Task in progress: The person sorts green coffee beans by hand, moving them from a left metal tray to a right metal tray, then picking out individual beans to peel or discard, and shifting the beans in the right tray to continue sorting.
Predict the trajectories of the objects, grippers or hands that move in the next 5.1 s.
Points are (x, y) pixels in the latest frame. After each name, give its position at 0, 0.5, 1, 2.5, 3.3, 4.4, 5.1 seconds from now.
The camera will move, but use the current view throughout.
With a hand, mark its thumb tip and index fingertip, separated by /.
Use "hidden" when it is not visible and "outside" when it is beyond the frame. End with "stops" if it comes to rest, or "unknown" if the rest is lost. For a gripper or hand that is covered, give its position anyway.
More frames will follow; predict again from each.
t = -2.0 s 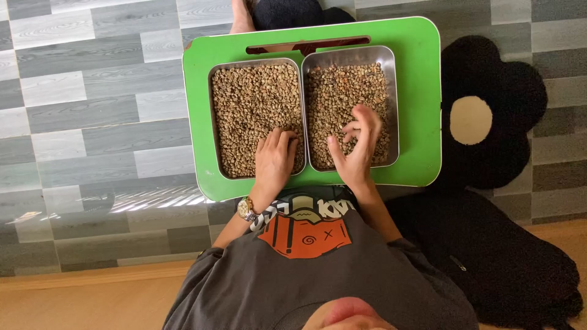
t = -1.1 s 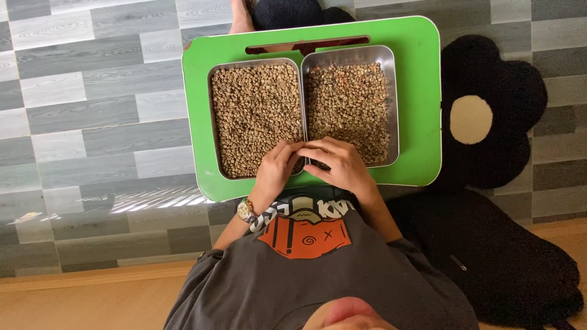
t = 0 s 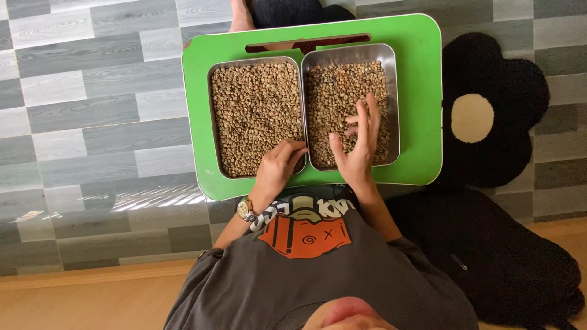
left hand: (304, 149)/(304, 145) (305, 153)/(302, 151) (309, 160)/(305, 160) (305, 154)/(305, 137) (300, 142)/(291, 126) (296, 137)/(294, 138) (298, 143)/(300, 138)
right hand: (333, 129)/(359, 98) (313, 152)/(304, 145) (315, 153)/(308, 148) (306, 165)/(302, 155) (328, 132)/(351, 103) (315, 144)/(312, 132) (310, 157)/(300, 139)

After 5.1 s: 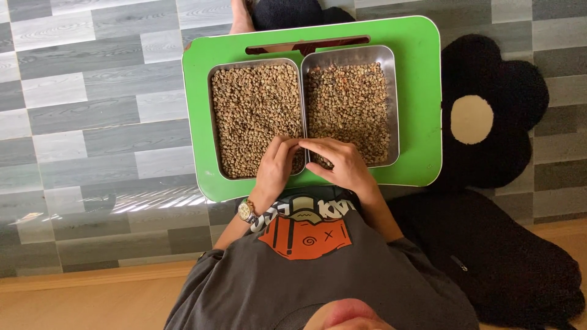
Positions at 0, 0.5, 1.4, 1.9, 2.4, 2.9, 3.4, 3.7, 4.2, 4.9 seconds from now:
right hand: (310, 158)/(300, 140) (308, 159)/(298, 142) (330, 135)/(341, 112) (308, 166)/(298, 159) (308, 164)/(296, 152) (306, 165)/(300, 155) (304, 164)/(303, 155) (304, 164)/(302, 154) (303, 164)/(300, 154) (324, 141)/(327, 118)

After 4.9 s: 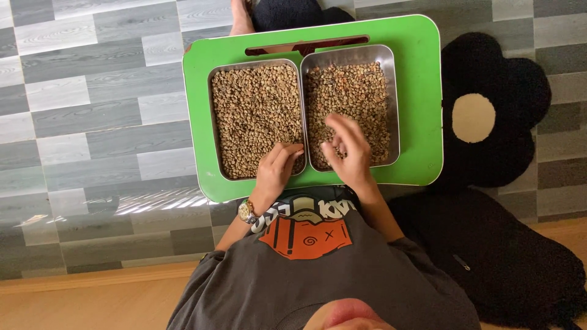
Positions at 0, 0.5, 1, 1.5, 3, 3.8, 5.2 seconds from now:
right hand: (324, 141)/(328, 118) (325, 138)/(324, 125) (310, 167)/(303, 139) (308, 168)/(301, 138) (313, 155)/(310, 156) (346, 130)/(349, 131) (307, 168)/(297, 156)

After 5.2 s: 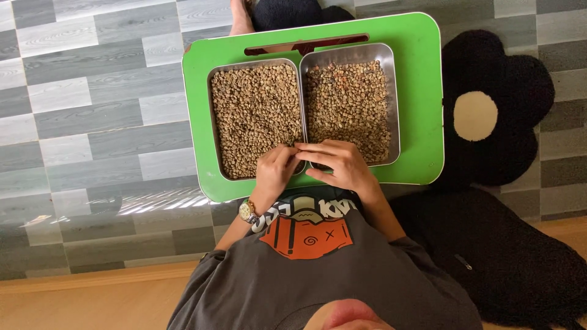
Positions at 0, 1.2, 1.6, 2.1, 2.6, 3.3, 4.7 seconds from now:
left hand: (298, 153)/(296, 153) (308, 154)/(302, 154) (320, 159)/(309, 160) (318, 159)/(308, 160) stops
right hand: (308, 168)/(297, 156) (324, 140)/(323, 133) (322, 126)/(320, 114) (334, 137)/(331, 131) (322, 141)/(317, 138) (336, 123)/(335, 122) (341, 89)/(341, 92)

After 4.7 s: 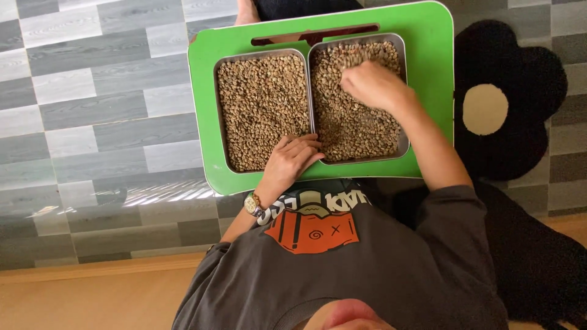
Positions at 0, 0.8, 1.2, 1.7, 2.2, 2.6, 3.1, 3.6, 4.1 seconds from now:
left hand: (326, 150)/(314, 154) (324, 152)/(313, 155) (324, 152)/(313, 155) (323, 153)/(313, 156) (323, 153)/(313, 155) (323, 154)/(314, 157) (323, 154)/(312, 156) (316, 154)/(302, 160) (314, 142)/(301, 148)
right hand: (349, 83)/(349, 86) (354, 96)/(362, 104) (338, 155)/(355, 160) (334, 112)/(338, 117) (334, 131)/(330, 132) (352, 149)/(357, 154) (335, 144)/(332, 145) (306, 162)/(305, 152) (314, 136)/(316, 134)

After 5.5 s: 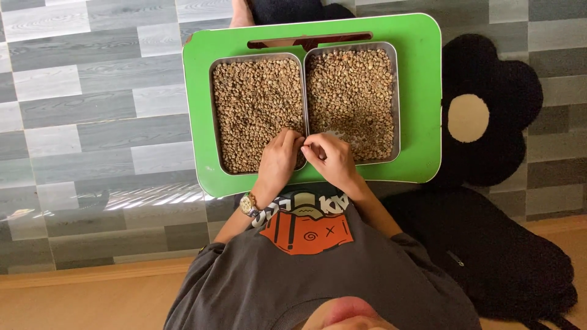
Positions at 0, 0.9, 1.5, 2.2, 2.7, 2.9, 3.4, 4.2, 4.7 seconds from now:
left hand: (303, 138)/(299, 140) (303, 144)/(294, 147) (304, 143)/(296, 150) (305, 148)/(297, 153) (309, 148)/(298, 159) (308, 147)/(298, 160) (310, 145)/(297, 156) (301, 144)/(300, 129) (302, 141)/(299, 137)
right hand: (305, 145)/(306, 144) (307, 148)/(300, 138) (306, 151)/(301, 142) (305, 148)/(302, 148) (309, 145)/(306, 146) (310, 144)/(305, 143) (330, 130)/(326, 125) (315, 137)/(313, 137) (316, 137)/(312, 137)

